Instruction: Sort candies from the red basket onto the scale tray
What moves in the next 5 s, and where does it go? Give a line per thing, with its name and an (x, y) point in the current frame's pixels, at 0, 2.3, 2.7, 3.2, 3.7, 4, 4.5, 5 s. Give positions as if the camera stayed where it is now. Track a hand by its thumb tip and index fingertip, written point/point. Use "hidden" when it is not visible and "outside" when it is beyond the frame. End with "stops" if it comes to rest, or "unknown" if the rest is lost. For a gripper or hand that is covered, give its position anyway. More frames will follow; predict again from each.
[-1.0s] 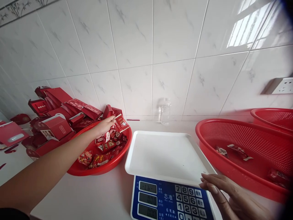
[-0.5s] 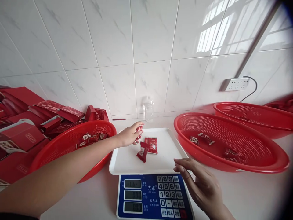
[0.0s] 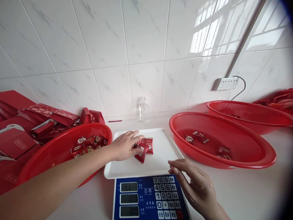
small red, black and white candy: (136, 145) (147, 146) stops
colorful red snack packet: hidden (86, 145) (90, 135) (125, 145) (129, 139) (137, 145) (132, 144) (132, 144)
left hand: (144, 151)/(144, 140) (86, 147)/(89, 144) (90, 136)/(91, 131) (120, 137)/(120, 126) (152, 157)/(148, 140) (146, 149)/(144, 136) (96, 148)/(94, 149) unknown
right hand: (174, 168)/(168, 164) (171, 170)/(166, 167) (171, 169)/(165, 165) (172, 170)/(166, 166) (171, 170)/(164, 166) (171, 170)/(164, 166) (170, 172)/(164, 169) (168, 170)/(161, 168)

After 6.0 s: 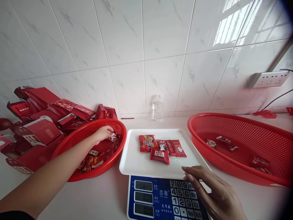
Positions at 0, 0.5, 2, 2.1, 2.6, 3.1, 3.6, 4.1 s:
dark red candy with white patch: hidden hidden (170, 169) (170, 169) (167, 163) (162, 163) stops
left hand: (116, 136)/(113, 132) (121, 150)/(123, 145) (156, 140)/(163, 138) (157, 141)/(162, 132) (174, 169)/(171, 148) (138, 148)/(138, 141) (125, 165)/(129, 162) (122, 163)/(128, 161)
right hand: (190, 176)/(182, 171) (188, 175)/(182, 171) (188, 176)/(180, 173) (188, 175)/(179, 172) (187, 175)/(177, 171) (187, 176)/(179, 171) (183, 165)/(175, 154) (175, 162)/(167, 149)

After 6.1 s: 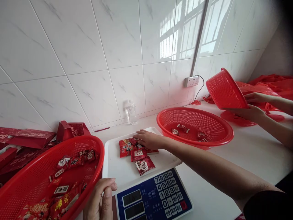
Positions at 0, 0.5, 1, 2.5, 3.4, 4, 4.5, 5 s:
flat red candy packet: (152, 150) (152, 150) (152, 150) (152, 150) (152, 150) hidden hidden (146, 147)
small red candy with rectangular label: (139, 155) (139, 155) (139, 155) (147, 157) (150, 156) (153, 156) (146, 158) (146, 161)
colorful red snack packet: (126, 147) (126, 147) (126, 147) (126, 147) (124, 151) (126, 157) stops
dark red candy with white patch: (145, 166) (145, 166) (145, 166) (145, 166) (141, 167) (133, 171) stops
right hand: (137, 142)/(132, 138) (139, 139)/(135, 138) (138, 151)/(134, 141) (139, 142)/(136, 137) (130, 174)/(122, 158) (150, 169)/(138, 143) (140, 171)/(130, 149) (154, 162)/(146, 151)

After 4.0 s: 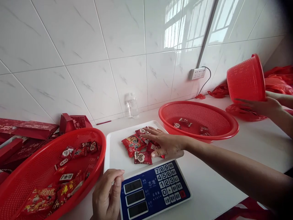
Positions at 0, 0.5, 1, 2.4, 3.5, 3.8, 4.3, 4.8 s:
flat red candy packet: hidden hidden (147, 140) (154, 137) hidden hidden (189, 138) (189, 138)
small red candy with rectangular label: (154, 149) (148, 150) (148, 153) (148, 153) (148, 153) (148, 153) (146, 151) (182, 130)
right hand: (151, 160)/(140, 136) (141, 162)/(131, 141) (155, 154)/(147, 144) (161, 137)/(155, 137) (185, 127)/(187, 122) (175, 133)/(173, 127) (150, 158)/(144, 149) (179, 129)/(175, 125)

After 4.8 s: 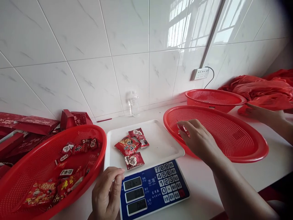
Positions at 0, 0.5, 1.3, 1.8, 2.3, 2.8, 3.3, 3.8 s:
colorful red snack packet: (128, 146) (128, 146) (128, 146) (128, 146) (128, 146) (127, 149) (177, 122) hidden
dark red candy with white patch: (134, 161) (132, 167) hidden hidden hidden hidden hidden hidden
right hand: (180, 129)/(176, 124) (134, 176)/(128, 165) (164, 140)/(159, 129) (151, 148)/(145, 147) (155, 148)/(148, 137) (138, 154)/(127, 153) (184, 124)/(178, 122) (138, 144)/(130, 137)

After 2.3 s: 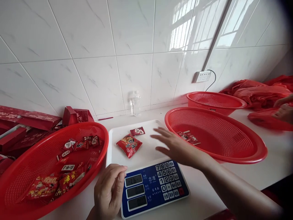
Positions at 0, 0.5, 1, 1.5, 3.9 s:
colorful red snack packet: (129, 145) (130, 147) (178, 122) hidden hidden
right hand: (156, 146)/(150, 136) (139, 151)/(128, 150) (186, 124)/(179, 122) (140, 142)/(132, 135) (155, 178)/(136, 164)

